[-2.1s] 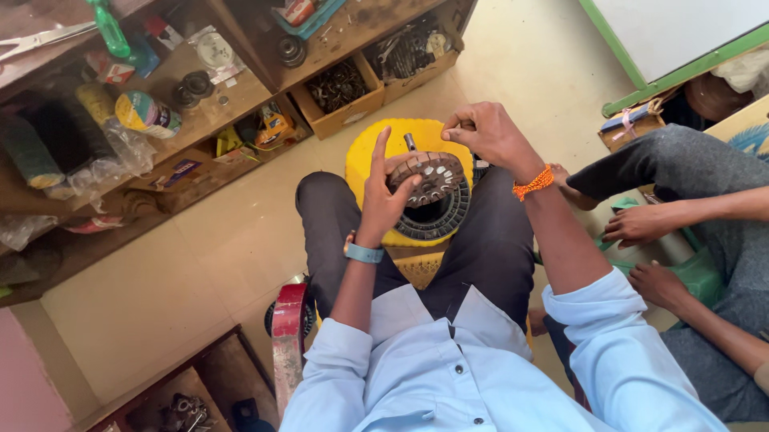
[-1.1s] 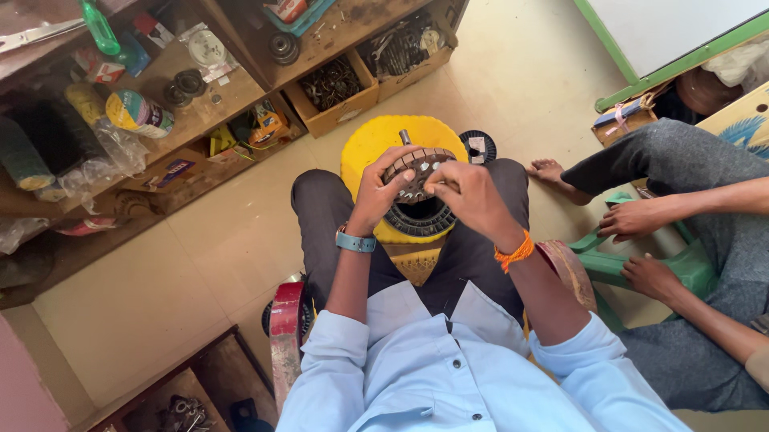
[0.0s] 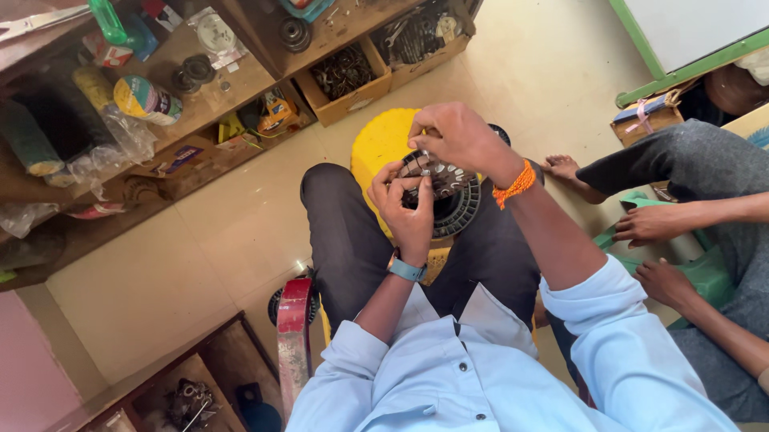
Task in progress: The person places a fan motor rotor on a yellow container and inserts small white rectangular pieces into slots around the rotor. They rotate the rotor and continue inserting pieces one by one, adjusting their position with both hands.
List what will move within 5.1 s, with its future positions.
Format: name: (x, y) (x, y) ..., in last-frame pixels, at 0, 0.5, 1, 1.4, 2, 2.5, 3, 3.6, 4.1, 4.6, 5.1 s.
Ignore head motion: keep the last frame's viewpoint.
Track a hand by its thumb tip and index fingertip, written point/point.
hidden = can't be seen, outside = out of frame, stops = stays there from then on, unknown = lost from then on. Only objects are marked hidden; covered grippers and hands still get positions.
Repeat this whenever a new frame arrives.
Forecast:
left hand: (429, 182)/(421, 187) (430, 180)/(401, 131) (429, 180)/(430, 154) (429, 179)/(437, 152) (429, 178)/(440, 154) (430, 179)/(441, 156) (429, 176)/(438, 155) (423, 175)/(428, 154) (424, 170)/(419, 154) (429, 176)/(423, 160) (425, 179)/(421, 160)
right hand: (415, 142)/(420, 135) (454, 133)/(458, 129) (451, 145)/(455, 145) (445, 143)/(446, 145) (444, 141)/(445, 143) (453, 163)/(455, 161) (450, 169)/(452, 168) (445, 207)/(448, 203) (444, 213)/(448, 212) (447, 221)/(451, 217) (444, 224)/(448, 221)

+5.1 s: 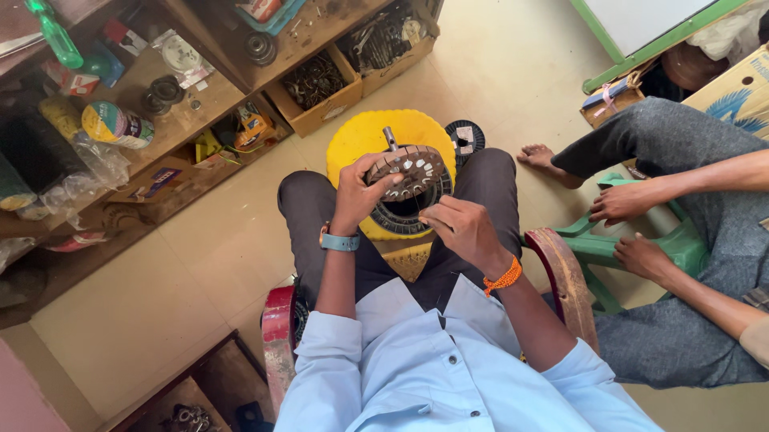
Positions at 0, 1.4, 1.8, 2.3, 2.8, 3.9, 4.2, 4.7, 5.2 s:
left hand: (400, 178)/(394, 159) (408, 181)/(411, 179) (393, 179)/(378, 161) (409, 172)/(404, 147) (409, 169)/(409, 150) (410, 178)/(405, 183) (403, 174)/(395, 176) (403, 170)/(405, 140) (403, 165)/(402, 137)
right hand: (423, 220)/(426, 216) (399, 131)/(399, 126) (427, 127)/(428, 120) (438, 131)/(440, 130) (431, 186)/(434, 184) (398, 134)/(401, 128) (406, 132)/(411, 126) (425, 119)/(433, 117) (420, 181)/(424, 177)

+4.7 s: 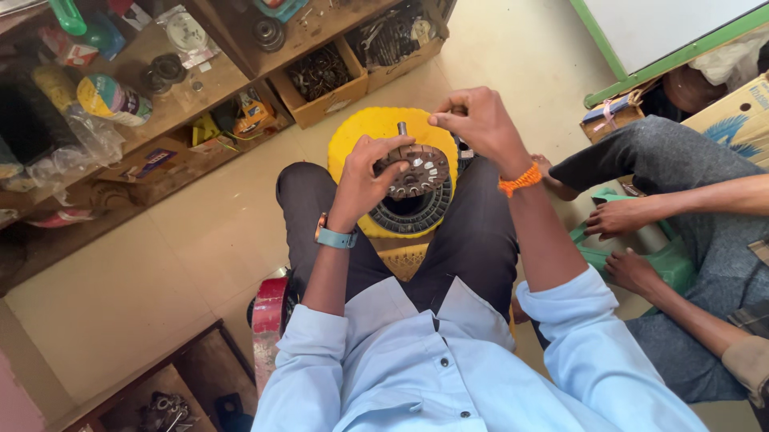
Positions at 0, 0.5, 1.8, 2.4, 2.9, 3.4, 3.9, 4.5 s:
left hand: (406, 169)/(410, 139) (406, 165)/(407, 137) (412, 174)/(404, 176) (409, 169)/(378, 123) (410, 169)/(410, 133) (409, 168)/(408, 134) (415, 181)/(411, 177) (410, 173)/(402, 175)
right hand: (432, 121)/(439, 119) (422, 182)/(426, 178) (404, 120)/(405, 113) (425, 124)/(426, 119) (436, 132)/(439, 128) (415, 191)/(417, 187) (440, 194)/(444, 187) (406, 117)/(413, 112)

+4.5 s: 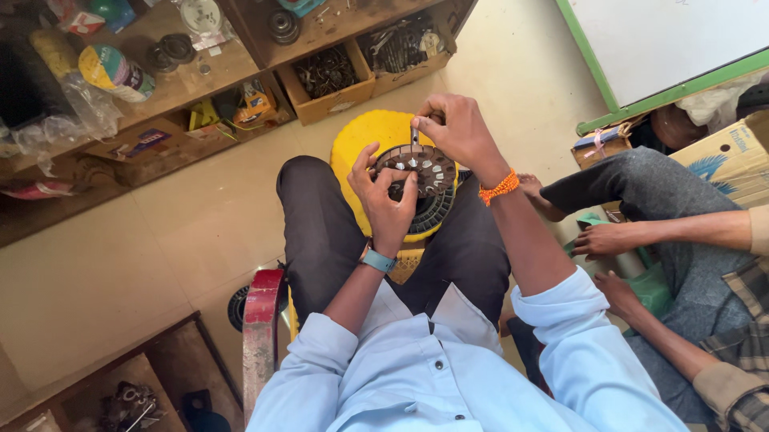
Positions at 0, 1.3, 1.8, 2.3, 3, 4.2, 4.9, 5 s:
left hand: (415, 179)/(407, 179) (416, 174)/(420, 142) (417, 173)/(419, 138) (420, 187)/(416, 181) (418, 173)/(404, 159) (416, 178)/(425, 162) (415, 171)/(409, 171) (416, 170)/(408, 171)
right hand: (416, 123)/(423, 119) (457, 141)/(457, 144) (424, 210)/(426, 210) (440, 191)/(446, 188) (433, 138)/(433, 134) (418, 200)/(421, 194) (422, 127)/(423, 122) (419, 125)/(422, 119)

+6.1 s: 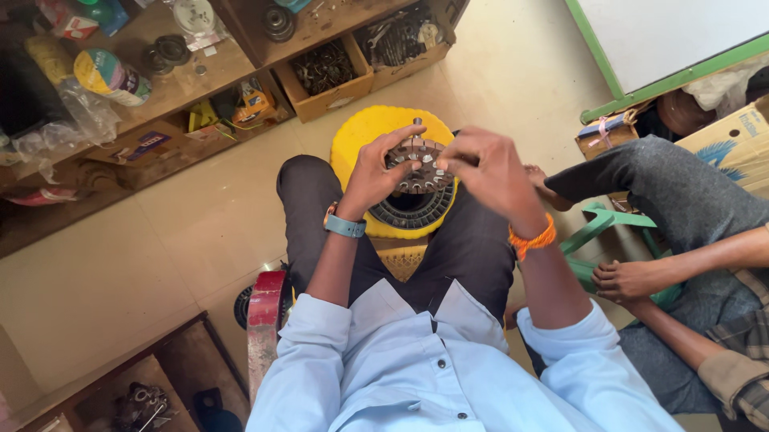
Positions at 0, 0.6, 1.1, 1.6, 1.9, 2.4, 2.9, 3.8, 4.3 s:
left hand: (418, 168)/(422, 128) (420, 178)/(417, 170) (415, 165)/(407, 166) (419, 165)/(400, 107) (414, 165)/(393, 104) (415, 160)/(390, 99) (415, 161)/(412, 121) (414, 157)/(413, 132) (421, 175)/(416, 171)
right hand: (445, 165)/(445, 160) (430, 192)/(432, 185) (419, 121)/(420, 114) (441, 131)/(441, 127) (447, 127)/(447, 127) (444, 128)/(446, 130) (459, 128)/(459, 129) (421, 202)/(425, 201) (436, 172)/(436, 166)

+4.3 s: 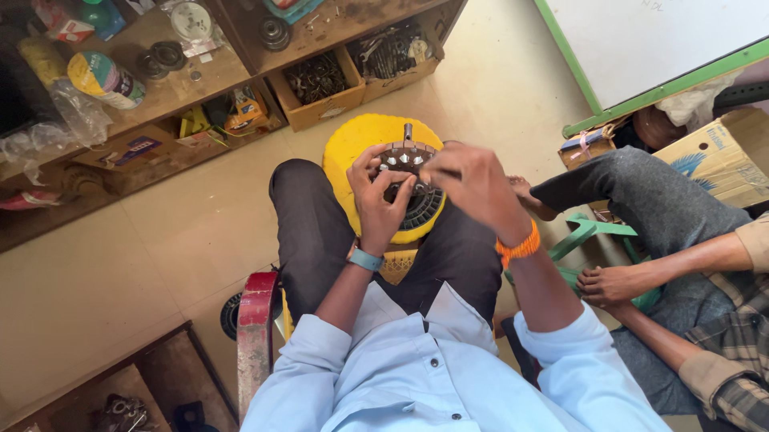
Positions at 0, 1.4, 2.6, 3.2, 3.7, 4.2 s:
left hand: (412, 181)/(407, 177) (408, 171)/(407, 126) (408, 169)/(401, 169) (408, 167)/(401, 170) (405, 165)/(386, 123) (404, 169)/(384, 112)
right hand: (427, 176)/(427, 171) (448, 125)/(447, 127) (416, 139)/(419, 134) (415, 113)/(417, 115) (420, 127)/(420, 124) (446, 141)/(444, 142)

